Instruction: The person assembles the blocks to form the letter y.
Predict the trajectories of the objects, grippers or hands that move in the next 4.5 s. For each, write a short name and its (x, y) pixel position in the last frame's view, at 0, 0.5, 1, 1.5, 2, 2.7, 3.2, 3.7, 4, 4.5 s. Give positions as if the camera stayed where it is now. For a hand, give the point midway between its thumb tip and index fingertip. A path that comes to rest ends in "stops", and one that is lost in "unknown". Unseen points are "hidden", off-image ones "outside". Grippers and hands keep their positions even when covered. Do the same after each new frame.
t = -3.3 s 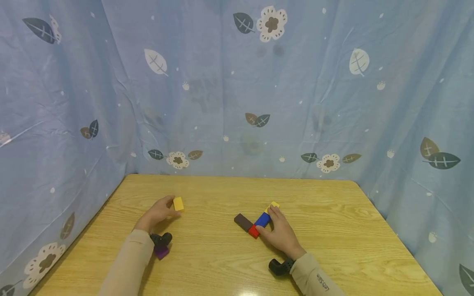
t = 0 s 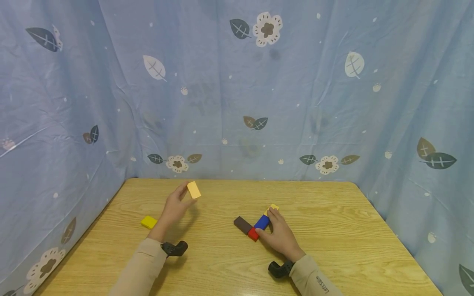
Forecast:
light orange block: (194, 190) (201, 190) (211, 191) (214, 195) (217, 199) (224, 202) (227, 204) (231, 207) stops
left hand: (192, 191) (200, 190) (209, 191) (212, 195) (216, 199) (222, 202) (226, 204) (231, 207) stops

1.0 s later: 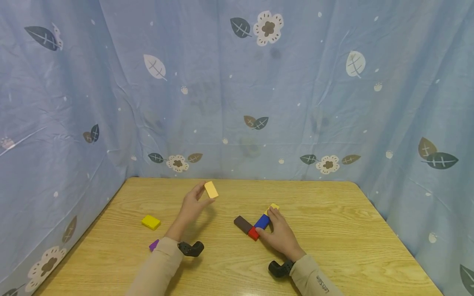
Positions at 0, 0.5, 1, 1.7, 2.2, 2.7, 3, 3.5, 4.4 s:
light orange block: (211, 190) (214, 195) (218, 198) (224, 201) (227, 204) (231, 206) (231, 207) (231, 209) (232, 211)
left hand: (210, 190) (212, 194) (217, 199) (223, 202) (226, 203) (231, 207) (232, 208) (231, 210) (232, 212)

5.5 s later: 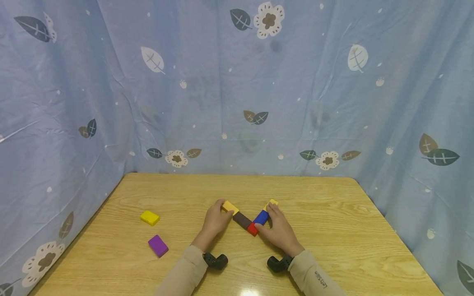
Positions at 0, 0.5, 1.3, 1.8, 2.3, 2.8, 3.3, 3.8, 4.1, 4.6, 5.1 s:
left hand: (230, 207) (231, 207) (229, 208) (214, 211) (192, 221) (161, 230) (151, 238) (156, 242) (159, 244) (159, 246) (153, 243)

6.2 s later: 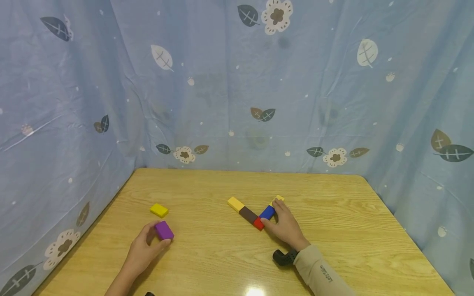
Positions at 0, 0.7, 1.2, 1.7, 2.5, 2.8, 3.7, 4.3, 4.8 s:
purple block: (164, 231) (203, 226) (220, 221) (230, 219) (245, 233) (246, 238) (250, 236) stops
left hand: (164, 231) (203, 225) (221, 219) (232, 218) (247, 231) (249, 235) stops

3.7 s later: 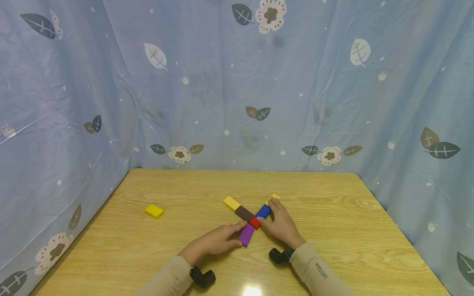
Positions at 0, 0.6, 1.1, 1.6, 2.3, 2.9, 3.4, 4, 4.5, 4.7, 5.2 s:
left hand: (246, 233) (247, 233) (246, 235) (224, 229) (152, 210) (149, 210) (150, 210) stops

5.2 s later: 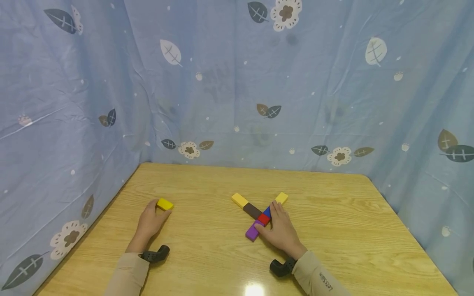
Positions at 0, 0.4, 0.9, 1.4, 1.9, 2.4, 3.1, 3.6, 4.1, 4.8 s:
bright yellow block: (165, 204) (165, 205) (163, 203) (164, 202) (165, 201) (170, 200) (176, 198) (182, 199) (189, 201) (198, 204)
left hand: (162, 206) (162, 206) (161, 204) (162, 203) (164, 201) (168, 200) (174, 198) (180, 199) (189, 201) (198, 203)

